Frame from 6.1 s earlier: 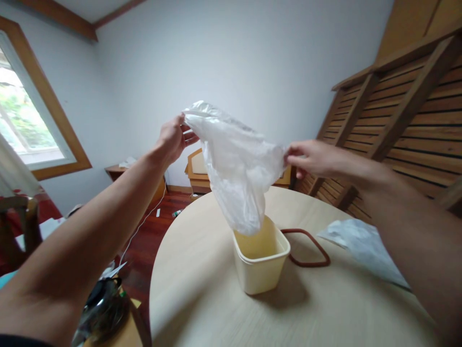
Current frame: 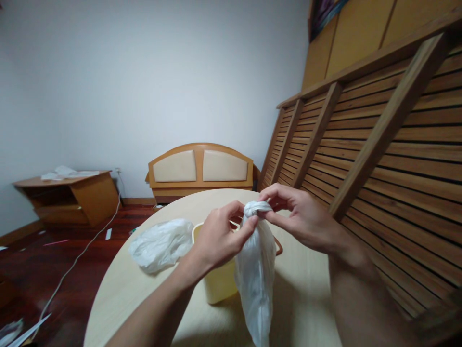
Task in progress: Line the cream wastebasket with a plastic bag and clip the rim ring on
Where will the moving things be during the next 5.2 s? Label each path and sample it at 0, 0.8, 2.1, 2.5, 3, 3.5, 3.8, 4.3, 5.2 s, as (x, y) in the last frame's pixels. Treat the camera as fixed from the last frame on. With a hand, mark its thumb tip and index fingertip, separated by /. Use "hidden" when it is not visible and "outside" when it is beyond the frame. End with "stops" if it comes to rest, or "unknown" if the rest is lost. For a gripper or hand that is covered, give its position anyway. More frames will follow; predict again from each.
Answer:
white plastic bag with crumpled paper: (256, 270) (259, 261) (256, 267) (254, 259) (259, 258) (249, 247) (254, 252) (262, 229) (246, 242)
left hand: (258, 219)/(255, 220) (246, 200)/(231, 187) (253, 205)/(239, 198) (239, 199)/(231, 189) (257, 208)/(248, 184) (225, 167)/(222, 172) (212, 164)/(219, 170) (190, 157)/(195, 168) (216, 153)/(224, 147)
right hand: (258, 211)/(256, 205) (251, 210)/(248, 190) (242, 204)/(240, 195) (252, 196)/(245, 181) (260, 185)/(259, 171) (278, 155)/(277, 155) (299, 143)/(298, 133) (316, 124)/(327, 89) (272, 288)/(246, 240)

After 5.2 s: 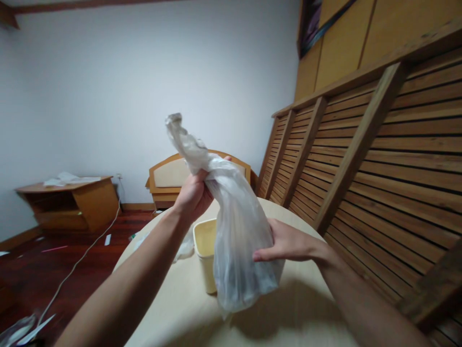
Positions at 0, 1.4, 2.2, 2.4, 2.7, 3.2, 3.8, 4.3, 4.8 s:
white plastic bag with crumpled paper: (238, 231) (208, 207) (208, 199) (203, 195) (197, 204) (199, 213) (200, 233) (197, 257) (200, 265)
left hand: (215, 161)/(221, 157) (203, 176)/(206, 177) (196, 170)/(196, 171) (188, 158)/(188, 160) (172, 159)/(166, 155) (176, 167)/(172, 167) (192, 193)/(196, 192) (187, 223)/(197, 215) (193, 234)/(200, 230)
right hand: (256, 261)/(239, 231) (220, 237)/(219, 231) unknown

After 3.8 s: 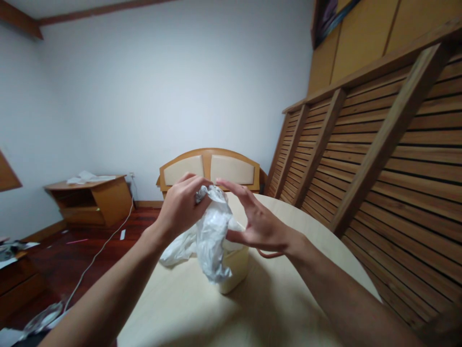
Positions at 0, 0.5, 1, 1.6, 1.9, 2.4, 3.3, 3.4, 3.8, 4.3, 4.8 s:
white plastic bag with crumpled paper: (215, 234) (214, 260) (216, 268) (224, 247) (227, 235) (227, 236) (229, 257) (230, 260) stops
left hand: (206, 193)/(210, 192) (203, 224)/(213, 216) (208, 235)/(215, 231) (221, 327)/(213, 328) (210, 237)/(213, 237) (202, 225)/(204, 232) (207, 300)/(212, 309) (206, 308)/(210, 317) (205, 251)/(203, 235) (200, 247)/(202, 237) (225, 223)/(224, 211)
right hand: (222, 230)/(219, 183) (234, 234)/(238, 228) (226, 251)/(230, 251) (243, 185)/(241, 191) (232, 193)/(232, 197) (236, 221)/(239, 224) (266, 283)/(259, 285) (269, 291)/(264, 296) (257, 259)/(249, 239) (256, 231)/(246, 224) (239, 222)/(240, 230)

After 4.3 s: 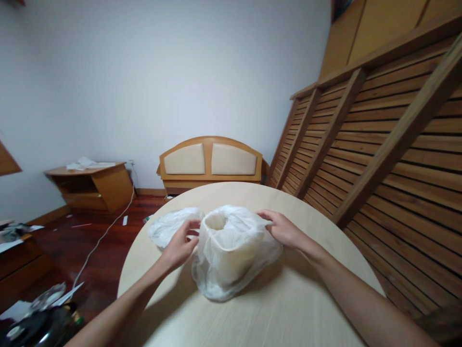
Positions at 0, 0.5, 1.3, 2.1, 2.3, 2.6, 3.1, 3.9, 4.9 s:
white plastic bag with crumpled paper: (232, 251) (233, 251) (231, 254) (230, 262) (232, 261) (233, 261) (234, 262) (236, 261) (240, 253)
left hand: (200, 236)/(202, 226) (228, 213)/(227, 200) (223, 201)/(220, 204) (228, 227)/(241, 229) (234, 225)/(250, 223) (236, 233)/(244, 225) (236, 232)/(239, 232) (238, 236)/(230, 201) (214, 213)/(209, 192)
right hand: (259, 222)/(249, 215) (242, 212)/(243, 221) (257, 204)/(251, 216) (259, 249)/(254, 247) (262, 226)/(256, 232) (262, 222)/(261, 233) (272, 221)/(267, 218) (247, 245)/(251, 200) (253, 236)/(261, 192)

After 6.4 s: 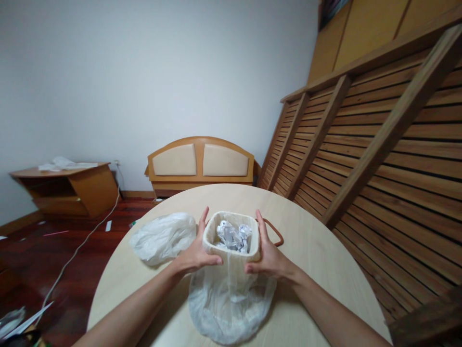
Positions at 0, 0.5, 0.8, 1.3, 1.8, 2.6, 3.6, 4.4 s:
white plastic bag with crumpled paper: (231, 275) (232, 276) (233, 279) (241, 272) stops
brown rim ring: (269, 232) (269, 232) (266, 234) (289, 209) (263, 218) (249, 224) (251, 239) (251, 233)
cream wastebasket: (231, 249) (230, 250) (231, 251) (239, 244) (242, 249) stops
right hand: (246, 276)/(256, 212) (256, 275)/(240, 242) (270, 230)/(266, 228) (299, 219)/(295, 214) (279, 217)/(273, 208) (264, 236)/(260, 217) (270, 233)/(262, 217) (261, 243)/(256, 215)

